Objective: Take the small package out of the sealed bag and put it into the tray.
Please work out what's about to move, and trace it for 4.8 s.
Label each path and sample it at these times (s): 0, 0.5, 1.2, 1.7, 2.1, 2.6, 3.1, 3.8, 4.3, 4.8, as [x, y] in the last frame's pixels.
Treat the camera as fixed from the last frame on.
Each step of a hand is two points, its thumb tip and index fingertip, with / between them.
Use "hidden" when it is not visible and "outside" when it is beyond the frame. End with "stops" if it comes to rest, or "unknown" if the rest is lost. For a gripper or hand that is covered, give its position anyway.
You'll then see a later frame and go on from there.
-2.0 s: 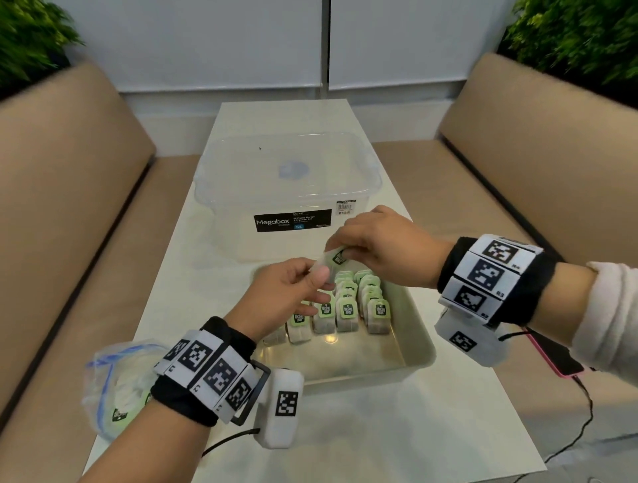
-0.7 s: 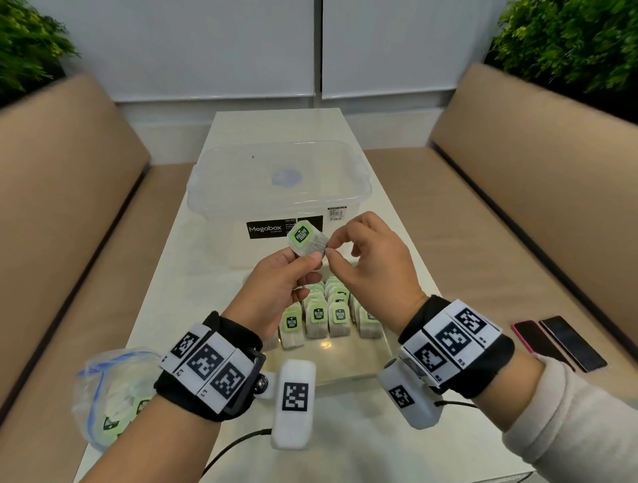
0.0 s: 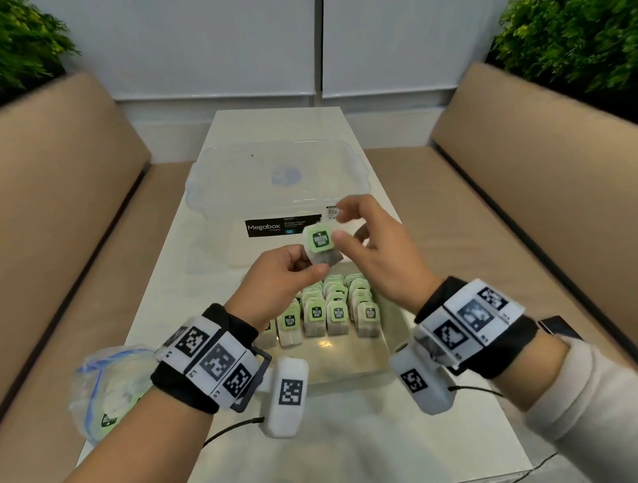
clear zip bag with blue seal: [110, 390] [110, 390] [110, 390] [110, 390] [110, 390] [90, 437] [99, 431] [122, 436] [115, 374] [115, 374]
small tea bag with green tag: [321, 244] [358, 297] [371, 326] stops
bunch of green-tagged tea bags: hidden hidden hidden hidden hidden hidden hidden [119, 376] [112, 342] [161, 326]
left hand: [328, 264]/[332, 258] [311, 307]/[315, 282] [261, 330]/[266, 305] [234, 309]/[244, 297] [86, 362]/[83, 352] [93, 436]/[129, 369] [89, 430]/[120, 369] [113, 392]/[104, 330] [124, 356]/[138, 326] [176, 337]/[199, 315]
right hand: [329, 233]/[333, 209] [357, 287]/[354, 285] [366, 307]/[364, 306] [341, 313]/[342, 307] [170, 345]/[160, 352] [156, 388]/[154, 391] [117, 417]/[123, 413] [130, 349]/[127, 353] [118, 295]/[122, 302] [184, 323]/[181, 296]

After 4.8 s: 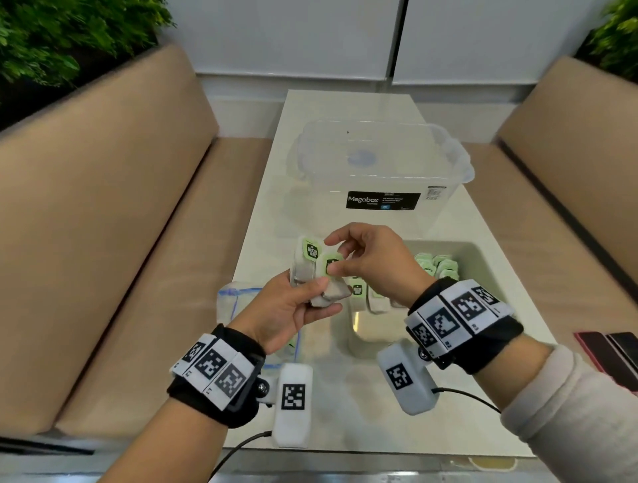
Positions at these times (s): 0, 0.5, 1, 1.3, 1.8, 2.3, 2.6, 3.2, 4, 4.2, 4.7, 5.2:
bunch of green-tagged tea bags: [311, 267] [324, 265] [331, 267] [333, 270] [333, 271] [329, 269] [342, 268] [343, 270] [343, 269] [342, 268] [356, 262] [359, 268]
small tea bag with green tag: [333, 274] [385, 255] [368, 299] [367, 294] [367, 294] [367, 294] [367, 294] [367, 294] [367, 294] [367, 294] hidden hidden
small tea bag with green tag: hidden hidden hidden hidden hidden [348, 258] [373, 262] [395, 304] [385, 296] stops
small tea bag with green tag: hidden hidden hidden hidden hidden hidden hidden [354, 271] [354, 272] [353, 270] [374, 265] [402, 274]
left hand: [328, 277]/[339, 263] [343, 267]/[340, 256] [345, 268]/[344, 256] [347, 271]/[347, 260] [339, 277]/[345, 262] [342, 273]/[346, 262] [363, 276]/[361, 265] [355, 276]/[354, 265] [357, 276]/[354, 265] [351, 278]/[356, 266] [377, 277]/[379, 259] [380, 274]/[379, 265]
right hand: [325, 269]/[325, 244] [384, 252]/[382, 248] [361, 294]/[358, 291] [355, 284]/[356, 280] [374, 313]/[355, 318] [364, 283]/[354, 265] [372, 254]/[375, 250] [396, 300]/[390, 295] [403, 311]/[377, 318] [403, 306]/[375, 313] [380, 256]/[386, 254] [411, 267]/[412, 266]

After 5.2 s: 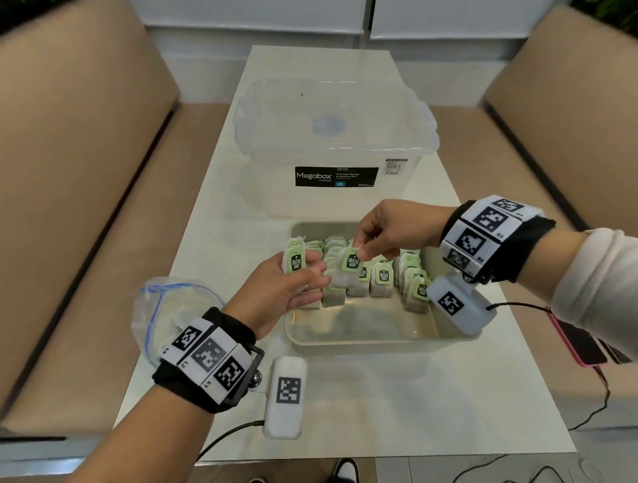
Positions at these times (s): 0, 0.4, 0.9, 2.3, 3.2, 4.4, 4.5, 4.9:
bunch of green-tagged tea bags: [295, 261] [293, 263] [292, 262] [311, 260] [311, 269] hidden hidden hidden
small tea bag with green tag: [346, 266] [361, 295] [360, 285] [360, 285] [360, 285] hidden hidden hidden
small tea bag with green tag: hidden hidden hidden [379, 265] [384, 288] hidden hidden hidden
small tea bag with green tag: hidden hidden hidden [311, 260] [311, 269] [312, 299] [308, 300] [306, 296]
left hand: [319, 268]/[320, 256] [312, 269]/[318, 258] [311, 270]/[316, 259] [325, 246]/[343, 250] [319, 259]/[340, 257] [297, 288]/[285, 260] [295, 288]/[286, 261] [294, 287]/[289, 264]
right hand: [357, 257]/[358, 256] [370, 284]/[368, 283] [367, 270]/[369, 267] [373, 251]/[370, 247] [383, 273]/[382, 269] [310, 286]/[310, 285] [309, 285]/[308, 285] [325, 308]/[312, 310]

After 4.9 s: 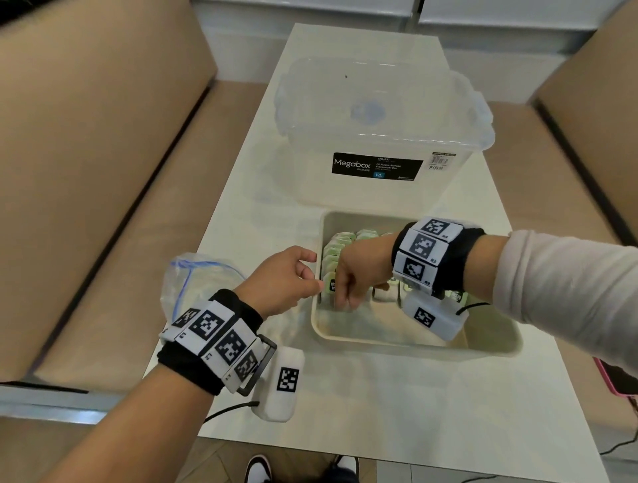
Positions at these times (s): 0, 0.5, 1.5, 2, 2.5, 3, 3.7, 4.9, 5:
clear zip bag with blue seal: [197, 283] [197, 283] [198, 316] [194, 339] [199, 304] stops
small tea bag with green tag: hidden hidden hidden hidden [226, 263] [317, 240] [360, 229] [362, 288] [360, 291]
small tea bag with green tag: hidden hidden hidden [207, 276] [204, 246] [260, 240] [364, 259] [330, 261] [331, 260]
left hand: [323, 278]/[319, 253] [322, 275]/[318, 251] [184, 326]/[160, 270] [171, 262]/[178, 249] [201, 241]/[198, 256] [257, 238]/[273, 244] [369, 255]/[369, 259] [331, 256]/[337, 260] [330, 257]/[338, 262]
right hand: [351, 303]/[337, 303] [350, 292]/[324, 299] [224, 304]/[226, 305] [215, 286]/[205, 287] [257, 282]/[223, 258] [325, 221]/[323, 221] [356, 222]/[356, 223] [366, 274]/[363, 269] [364, 275]/[363, 267]

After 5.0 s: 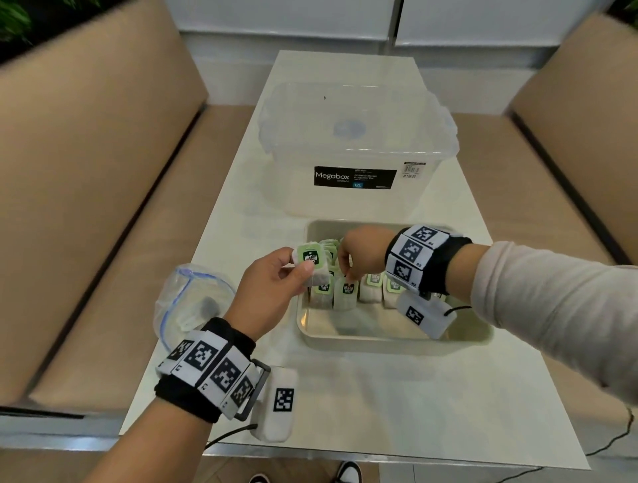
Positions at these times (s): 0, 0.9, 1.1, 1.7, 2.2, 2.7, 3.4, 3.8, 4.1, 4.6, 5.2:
clear zip bag with blue seal: [191, 304] [191, 304] [191, 304] [191, 304] [191, 304] [191, 304] [191, 304] [199, 328] [201, 313] [209, 307] [211, 308]
small tea bag with green tag: [312, 263] [308, 260] [314, 261] [372, 292] [366, 291] stops
left hand: [312, 260]/[318, 264] [307, 258]/[314, 261] [314, 255]/[318, 254] [311, 268]/[324, 250] [306, 275]/[318, 256] [302, 275]/[319, 256] [180, 289]/[141, 273] [187, 344]/[191, 335] [185, 323]/[182, 312] [197, 306]/[199, 274] [194, 314]/[204, 279]
right hand: [347, 278]/[347, 271] [363, 294]/[341, 295] [326, 265]/[322, 251] [372, 283]/[370, 279] [367, 273]/[367, 267] [387, 300]/[362, 303] [253, 276]/[248, 278] [227, 327]/[225, 324] [224, 326]/[222, 320] [227, 312]/[226, 296] [220, 311]/[218, 297]

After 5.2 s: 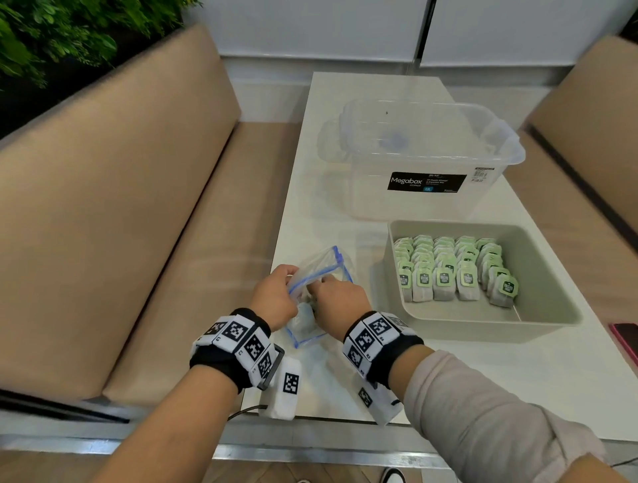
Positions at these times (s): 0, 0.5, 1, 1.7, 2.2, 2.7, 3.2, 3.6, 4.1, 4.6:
clear zip bag with blue seal: [314, 297] [313, 298] [313, 299] [330, 293] stops
small tea bag with green tag: hidden hidden [316, 316] [334, 263] [400, 235] [429, 271] [410, 286] [409, 287] [420, 284] [420, 284]
small tea bag with green tag: hidden hidden hidden [313, 254] [346, 246] [375, 256] [384, 258] [388, 262] [413, 241] [441, 260]
left hand: [294, 303]/[297, 273] [287, 305]/[297, 273] [289, 304]/[293, 271] [317, 243]/[314, 257] [337, 234]/[341, 240] [371, 242]/[377, 227] [380, 245]/[384, 229] [387, 252]/[381, 237] [420, 241]/[411, 233] [406, 270]/[407, 250]
right hand: [319, 300]/[312, 289] [320, 305]/[313, 295] [317, 305]/[313, 301] [320, 251]/[328, 254] [385, 233]/[392, 235] [419, 269]/[420, 263] [410, 287]/[406, 276] [408, 282]/[412, 269] [414, 244]/[421, 234] [441, 257]/[443, 250]

